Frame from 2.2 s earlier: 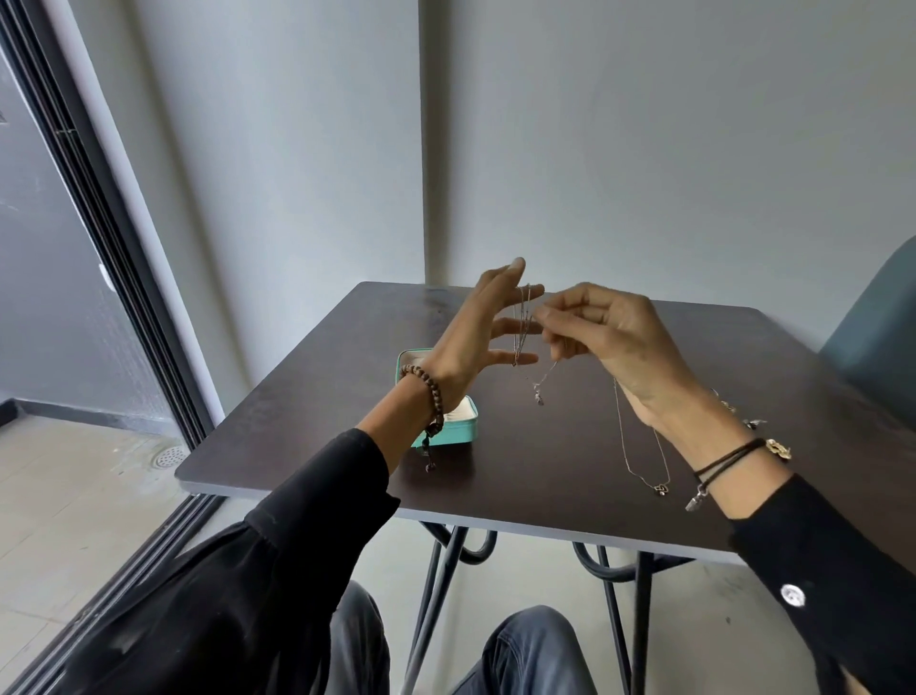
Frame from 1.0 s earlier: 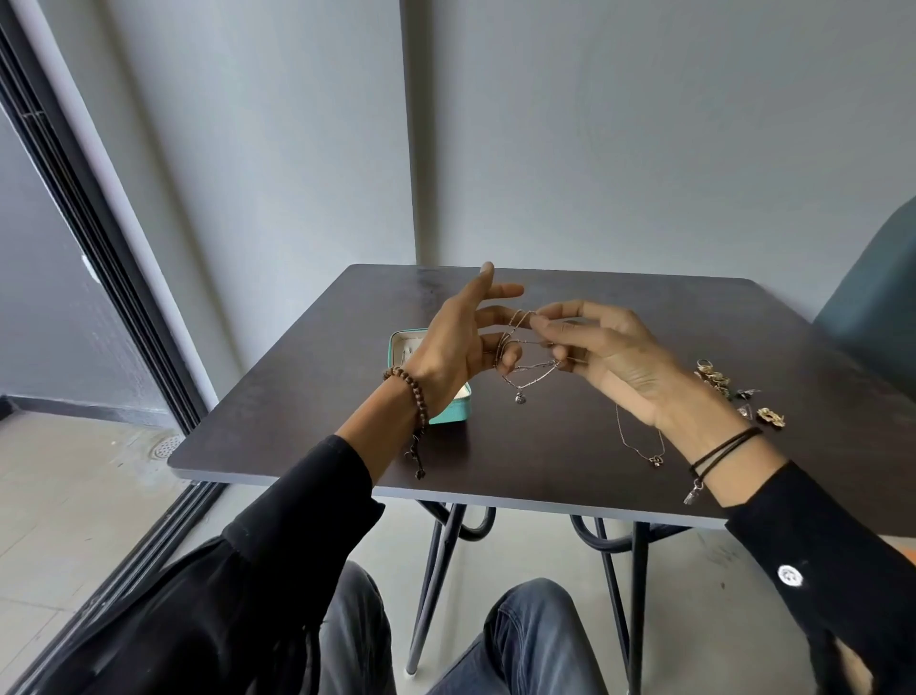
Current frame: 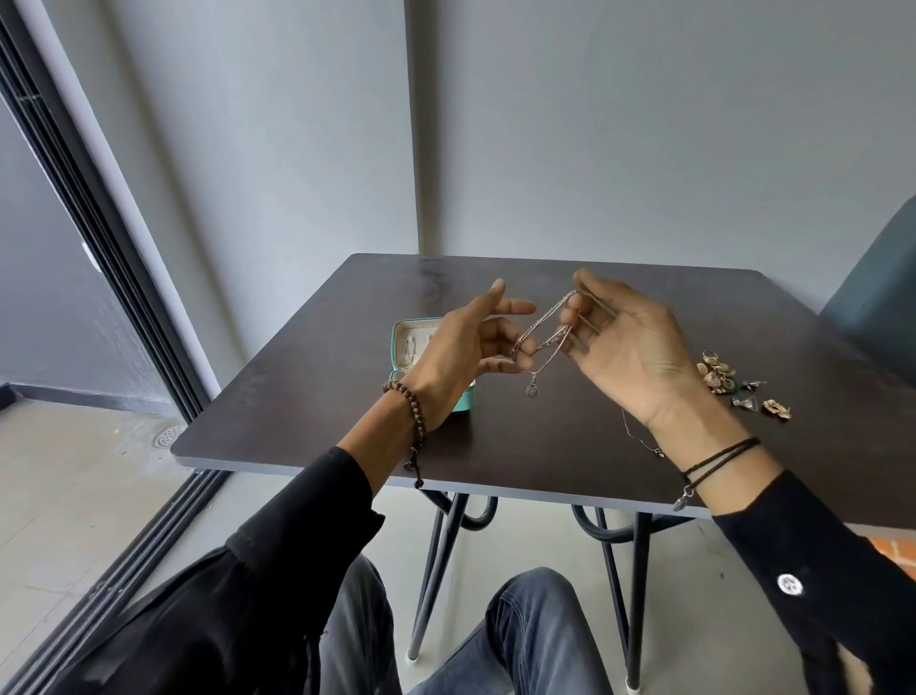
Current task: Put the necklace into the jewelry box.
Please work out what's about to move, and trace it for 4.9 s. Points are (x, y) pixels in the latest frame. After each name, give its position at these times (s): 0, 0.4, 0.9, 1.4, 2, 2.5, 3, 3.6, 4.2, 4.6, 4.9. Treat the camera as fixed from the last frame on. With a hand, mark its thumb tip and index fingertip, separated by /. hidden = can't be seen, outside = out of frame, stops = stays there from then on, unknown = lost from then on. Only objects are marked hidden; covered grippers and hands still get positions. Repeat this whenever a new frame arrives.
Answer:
silver pendant necklace: (545, 340) (539, 367) (547, 337) (528, 381) (519, 375) (519, 384) (505, 385) (460, 356) (425, 321) (420, 319) (417, 330)
left hand: (501, 284)/(533, 314) (504, 273)/(542, 307) (511, 298)/(539, 344) (509, 295)/(506, 392) (487, 290)/(520, 373) (513, 306)/(526, 386) (471, 318)/(480, 373) (447, 317)/(436, 352) (375, 328)/(382, 336) (398, 344)/(386, 348) (400, 347)/(386, 345)
right hand: (581, 281)/(578, 281) (539, 310)/(524, 349) (578, 270)/(580, 320) (547, 307)/(553, 385) (546, 315)/(553, 384) (542, 312)/(557, 382) (512, 339)/(496, 385) (479, 334)/(469, 344) (431, 282)/(424, 296) (425, 278)/(418, 294) (422, 287)/(415, 302)

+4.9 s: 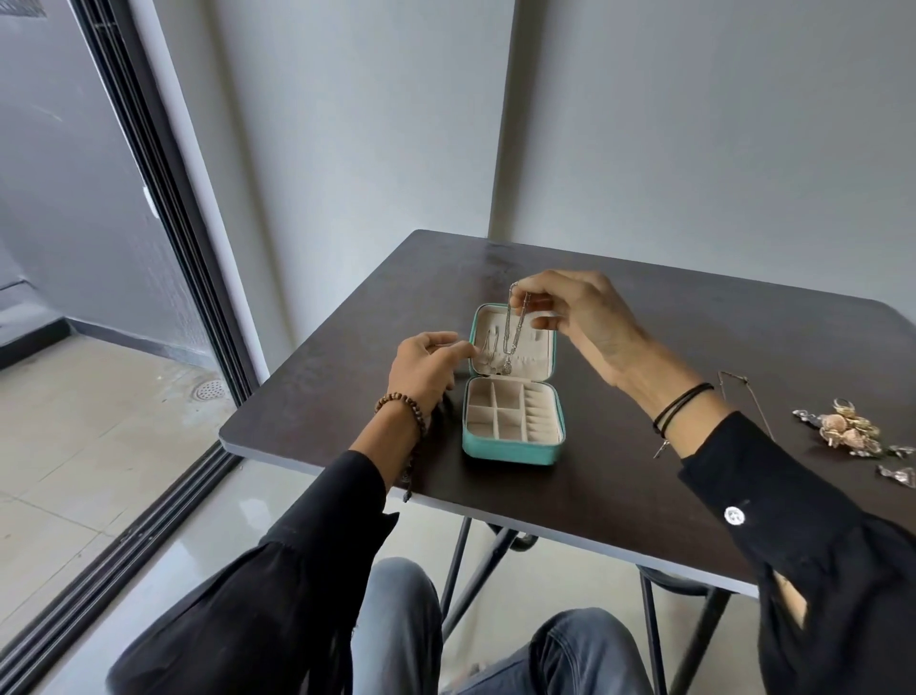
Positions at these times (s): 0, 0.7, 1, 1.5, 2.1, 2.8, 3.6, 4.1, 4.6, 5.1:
silver pendant necklace: (510, 334) (509, 349) (509, 348) (512, 351) (510, 350) (512, 351) (508, 348) stops
left hand: (476, 347)/(458, 340) (470, 350)/(476, 335) (470, 348)/(474, 334) (473, 344)/(472, 330) (473, 345)/(472, 333) (472, 347)/(475, 331) (473, 344)/(474, 328) (471, 349)/(464, 337) (526, 345)/(533, 334) (712, 362)/(714, 365)
right hand: (523, 284)/(511, 300) (517, 313)/(518, 324) (520, 312)/(523, 315) (527, 321)/(525, 320) (530, 319)/(530, 319) (528, 322)/(531, 319) (521, 336)/(523, 314) (535, 384)/(531, 375) (558, 370)/(554, 362) (716, 376)/(711, 374)

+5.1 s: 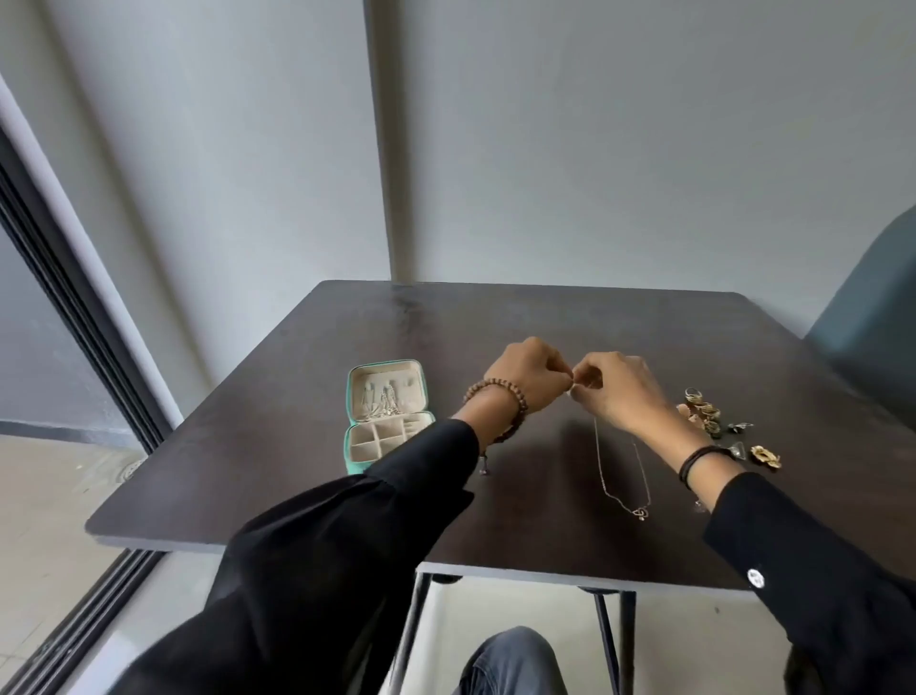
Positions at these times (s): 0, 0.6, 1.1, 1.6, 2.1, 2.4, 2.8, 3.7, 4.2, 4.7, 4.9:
thin gold pendant necklace: (620, 461) (620, 461) (621, 458) (620, 468) (605, 474) (592, 463) (552, 407) (479, 399) (469, 405) (481, 386) (493, 384)
left hand: (563, 377)/(568, 378) (603, 383)/(588, 379) (589, 390)/(582, 391) (571, 399)/(565, 389) (568, 368)/(573, 387) (563, 334)/(560, 370) (535, 257)/(559, 271) (481, 300)/(506, 320) (474, 295)/(504, 347) (459, 314)/(497, 363) (458, 316)/(478, 371)
right hand: (573, 387)/(571, 386) (604, 385)/(603, 380) (615, 392)/(617, 386) (625, 411)/(611, 390) (596, 357)/(594, 358) (582, 355)/(584, 344) (547, 401)/(554, 387) (494, 333)/(492, 328) (498, 319)/(494, 327) (507, 302)/(522, 316) (514, 301)/(527, 313)

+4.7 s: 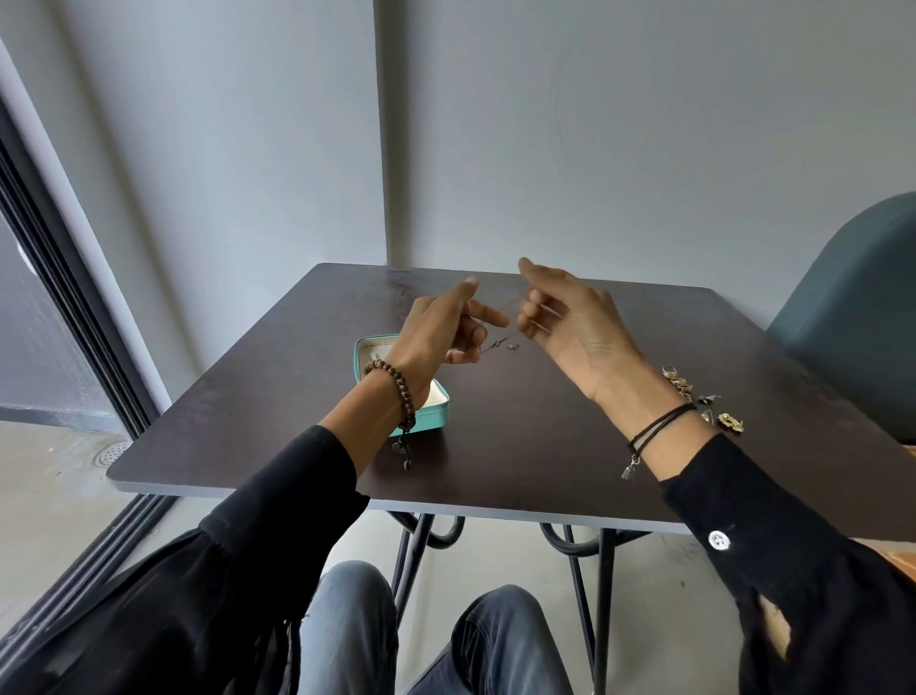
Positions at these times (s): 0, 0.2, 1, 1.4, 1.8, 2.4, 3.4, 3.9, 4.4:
thin gold pendant necklace: (504, 328) (514, 327) (511, 348) (499, 361) (494, 367) (477, 353) (414, 342) stops
left hand: (473, 279)/(505, 325) (472, 281)/(490, 329) (494, 293)/(496, 352) (472, 285)/(481, 335) (464, 293)/(478, 349) (453, 291)/(471, 353) (364, 322)/(375, 331) (366, 360)/(349, 354) (369, 355)/(356, 346)
right hand: (519, 268)/(531, 280) (525, 267)/(535, 279) (524, 267)/(546, 302) (519, 295)/(544, 348) (511, 312)/(512, 334) (487, 325)/(493, 346) (417, 284)/(410, 300) (409, 293)/(405, 310) (419, 299)/(410, 313)

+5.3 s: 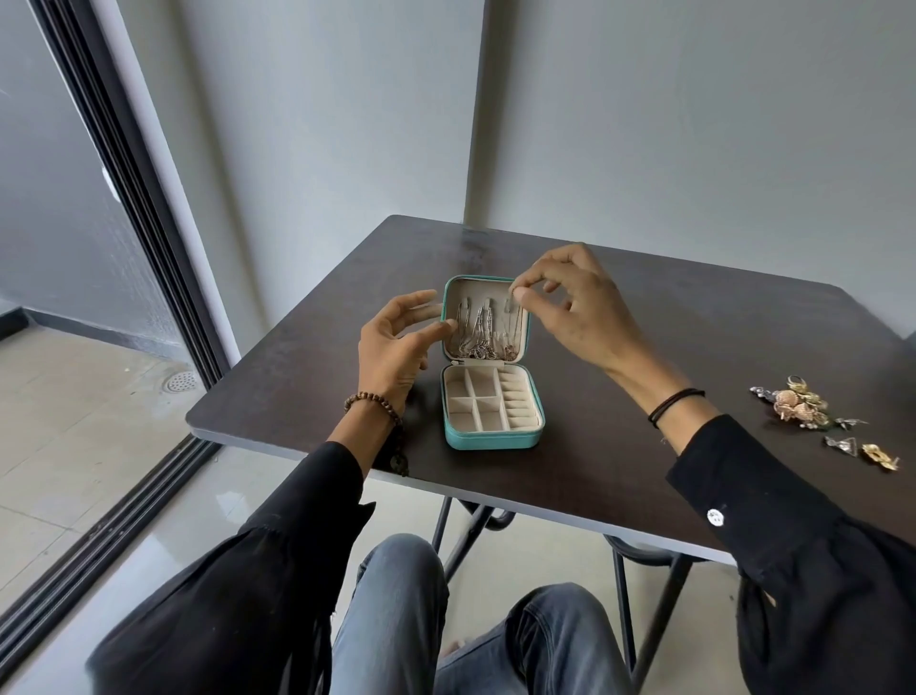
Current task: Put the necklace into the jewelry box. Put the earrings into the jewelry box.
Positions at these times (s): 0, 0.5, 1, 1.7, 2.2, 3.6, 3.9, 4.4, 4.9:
pile of small earrings and rings: (799, 404) (799, 404) (799, 404) (799, 404) (799, 404) (799, 404) (799, 404) (808, 406) (772, 397)
left hand: (452, 323)/(435, 298) (453, 317)/(428, 283) (453, 316)/(424, 282) (450, 316)/(422, 280) (448, 314)/(419, 283) (656, 346)/(670, 333) (764, 415)/(772, 402) (815, 441)/(828, 409) (771, 413)/(760, 380)
right hand: (519, 291)/(514, 295) (519, 299)/(520, 302) (531, 303)/(522, 305) (517, 286)/(527, 295) (518, 295)/(522, 298) (668, 370)/(667, 366) (782, 424)/(781, 419) (823, 447)/(838, 419) (814, 425)/(816, 400)

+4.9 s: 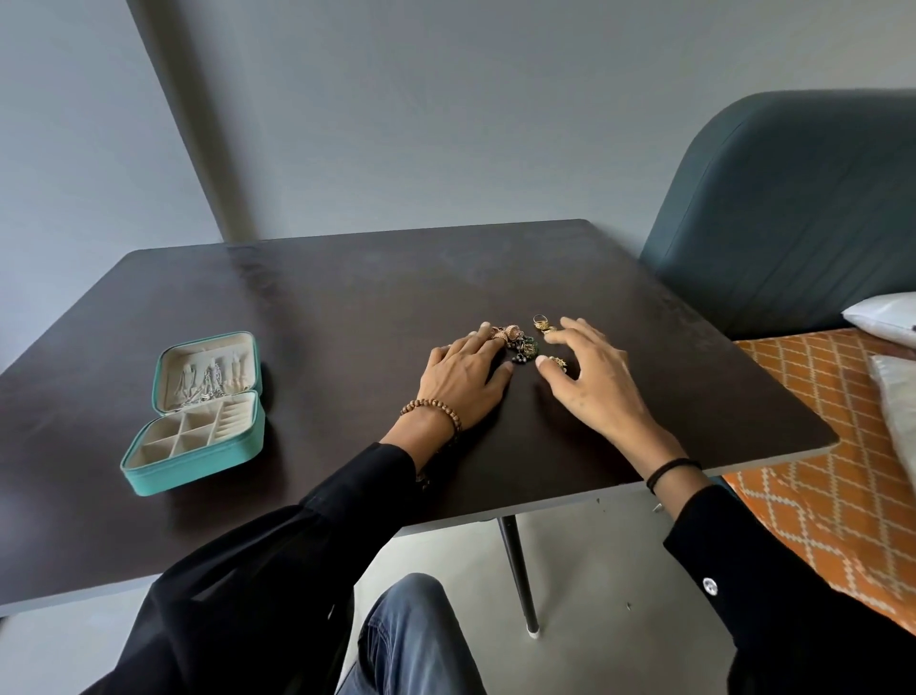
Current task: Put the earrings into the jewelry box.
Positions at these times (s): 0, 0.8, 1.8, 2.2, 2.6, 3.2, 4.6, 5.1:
small gold earring: hidden hidden hidden (312, 369) (212, 366) (220, 402) (225, 425) (225, 425)
left hand: (510, 359)/(502, 329) (493, 355)/(491, 342) (433, 353)/(440, 337) (314, 373)/(300, 355) (214, 377)/(203, 359) (145, 443)/(149, 414) (155, 437)/(170, 418) (335, 362)/(347, 347)
right hand: (542, 359)/(545, 335) (540, 350)/(534, 348) (431, 347)/(441, 346) (325, 397)/(321, 357) (210, 381)/(204, 345) (230, 409)/(222, 396) (230, 423)/(223, 416) (370, 362)/(361, 358)

